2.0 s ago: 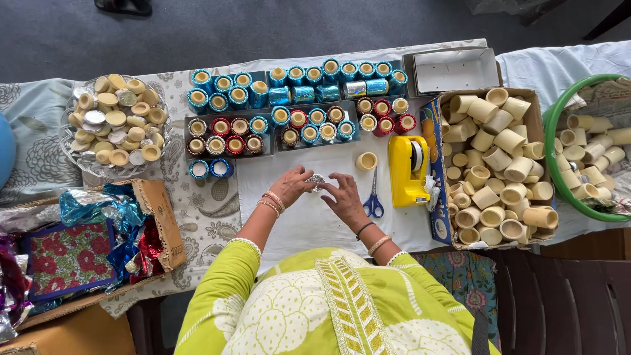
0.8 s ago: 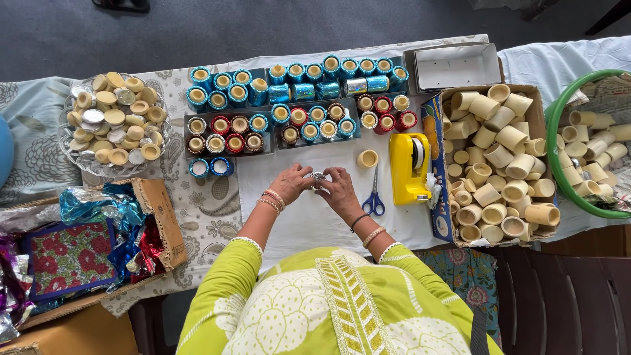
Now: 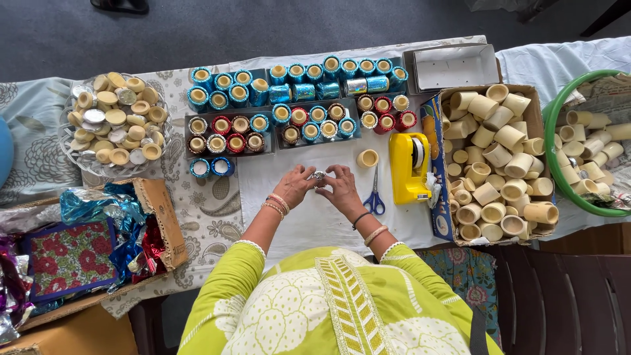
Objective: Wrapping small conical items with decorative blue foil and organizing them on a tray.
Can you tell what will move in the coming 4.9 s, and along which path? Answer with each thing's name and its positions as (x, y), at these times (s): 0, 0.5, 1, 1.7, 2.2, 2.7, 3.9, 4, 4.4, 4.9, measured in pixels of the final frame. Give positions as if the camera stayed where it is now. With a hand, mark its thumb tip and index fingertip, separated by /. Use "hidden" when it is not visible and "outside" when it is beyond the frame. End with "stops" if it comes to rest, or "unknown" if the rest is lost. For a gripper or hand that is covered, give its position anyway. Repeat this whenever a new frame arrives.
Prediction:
right hand: (318, 192)/(320, 183) (346, 185)/(348, 172) (429, 192)/(432, 188) (421, 187)/(426, 187) (425, 191)/(426, 187) (427, 197)/(431, 199) (323, 186)/(326, 183) stops

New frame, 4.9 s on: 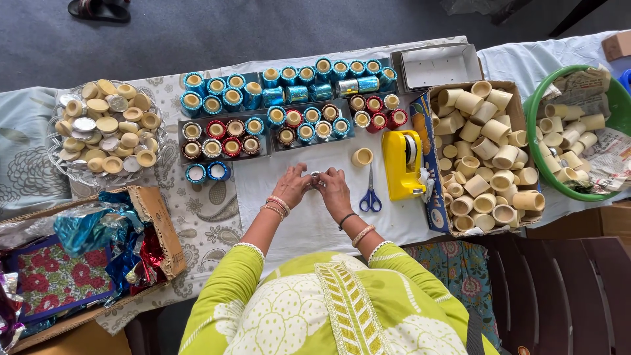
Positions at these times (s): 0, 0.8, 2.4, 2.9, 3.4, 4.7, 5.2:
small silver round lid: (131, 164) (131, 164) (131, 164) (131, 164) (131, 164) hidden (135, 150)
left hand: (310, 187)/(310, 183) (309, 186)/(313, 179) (264, 201)/(260, 197) (256, 208)/(256, 205) (250, 208)/(249, 203) (140, 159)/(131, 151) (142, 156)/(126, 149)
right hand: (315, 187)/(316, 182) (315, 189)/(315, 184) (406, 310)/(383, 231) unknown

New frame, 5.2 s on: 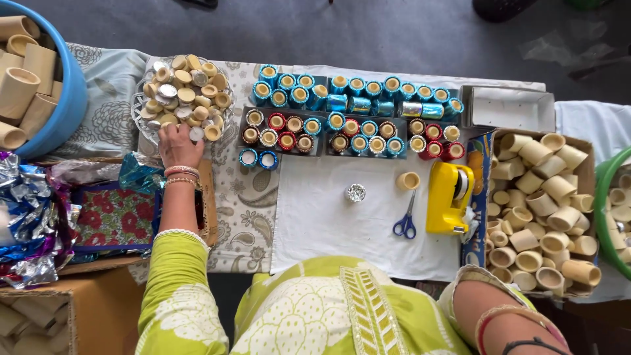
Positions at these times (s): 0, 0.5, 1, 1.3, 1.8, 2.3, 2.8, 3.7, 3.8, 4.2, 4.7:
silver foil-wrapped cup: (356, 193) (356, 193) (356, 193) (354, 212) (348, 212) (346, 212) (345, 213) (239, 196) (238, 195) (240, 193) (243, 193)
small silver round lid: (196, 134) (228, 167) (356, 210) (358, 208) (350, 209) (348, 209) (346, 211) (238, 196) (237, 194) (239, 191) (243, 192)
left hand: (201, 141)/(189, 132) (238, 168)/(225, 158) (350, 222)/(349, 210) (347, 219)/(349, 207) (343, 208)/(342, 202) (342, 208)/(340, 201) (347, 224)/(349, 200) (252, 199)/(233, 185) (251, 197)/(232, 183) (254, 197)/(232, 180) (282, 232)/(280, 220)

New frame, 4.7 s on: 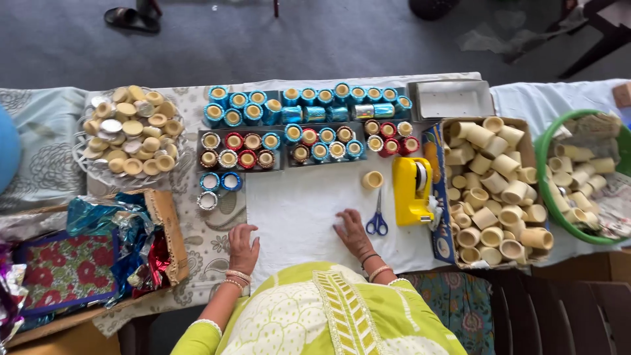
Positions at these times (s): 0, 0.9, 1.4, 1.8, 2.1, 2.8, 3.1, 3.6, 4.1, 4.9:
bare wooden cup: (373, 180) (320, 208) (308, 212) (345, 200) (340, 204) (334, 202) (331, 204) (330, 207) (335, 204) (316, 197)
white wiping cloth: (435, 210) (435, 210) (434, 207) (426, 216) (354, 199) (352, 210) (340, 202) (349, 212) (353, 188) (376, 221)
left hand: (256, 238)/(252, 226) (330, 220)/(325, 194) (316, 222)/(314, 200) (351, 219)/(351, 190) (348, 216)/(354, 191) (339, 218)/(341, 192) (332, 213)/(334, 194) (328, 211)/(334, 193) (345, 219)/(340, 192) (325, 207)/(320, 184)
right hand: (336, 225)/(340, 213) (380, 199)/(386, 190) (432, 214)/(431, 212) (366, 205)/(364, 201) (351, 196)/(345, 189) (344, 224)/(345, 208) (344, 214)/(339, 202) (348, 212)/(342, 207) (350, 192)/(345, 181) (378, 225)/(379, 218)

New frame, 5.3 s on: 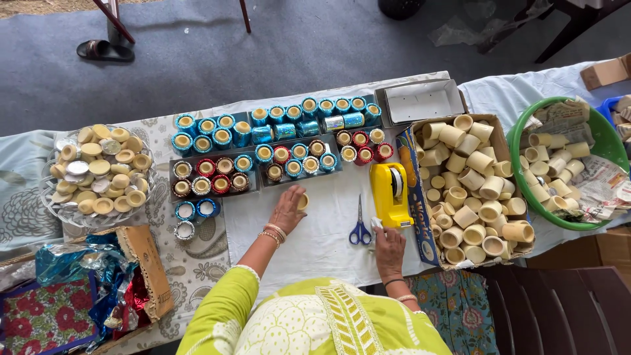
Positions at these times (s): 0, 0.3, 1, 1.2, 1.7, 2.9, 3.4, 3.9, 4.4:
blue foil sheet with silver back: (69, 263) (69, 263) (69, 263) (69, 263) (69, 263) (49, 266) (63, 263) (70, 289) (94, 302)
left hand: (304, 215)/(304, 190) (279, 223)/(272, 203) (97, 202)/(88, 200) (90, 200)/(81, 199) (36, 275)/(33, 272) (32, 279)/(22, 283) (60, 288)/(43, 290) (49, 320)/(23, 333) (86, 308)/(66, 304)
right hand: (378, 235)/(376, 228) (374, 236)/(375, 225) (335, 249)/(333, 243) (335, 249)/(333, 244) (330, 239)/(328, 234) (217, 239)/(216, 237) (173, 247)/(158, 227) (135, 258)/(120, 262) (128, 268)/(118, 268)

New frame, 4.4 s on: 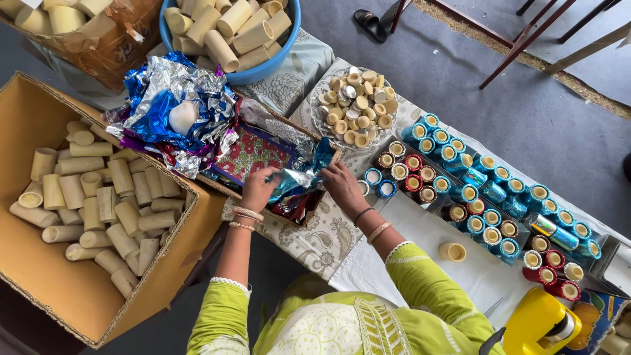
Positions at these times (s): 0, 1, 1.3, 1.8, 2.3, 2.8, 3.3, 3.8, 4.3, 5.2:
blue foil sheet with silver back: (295, 180) (274, 176) (342, 195) (469, 266) (532, 283) (520, 313) (507, 310) (520, 319) (505, 310) (514, 298)
left hand: (285, 179)/(281, 166) (249, 162)/(252, 158) (320, 178)/(322, 177) (436, 236)/(436, 228) (461, 250)/(471, 249) (488, 284)/(502, 273) (491, 269)/(488, 268) (493, 279)/(506, 274) (483, 262)/(484, 259) (482, 272)/(483, 253)
right hand: (324, 182)/(320, 176) (309, 182)/(309, 171) (356, 197)/(354, 179) (473, 264)/(467, 259) (464, 291)/(490, 291) (496, 289)/(494, 284) (498, 288)/(492, 284) (486, 286)/(486, 282) (481, 286)/(483, 279) (522, 282)/(511, 279)

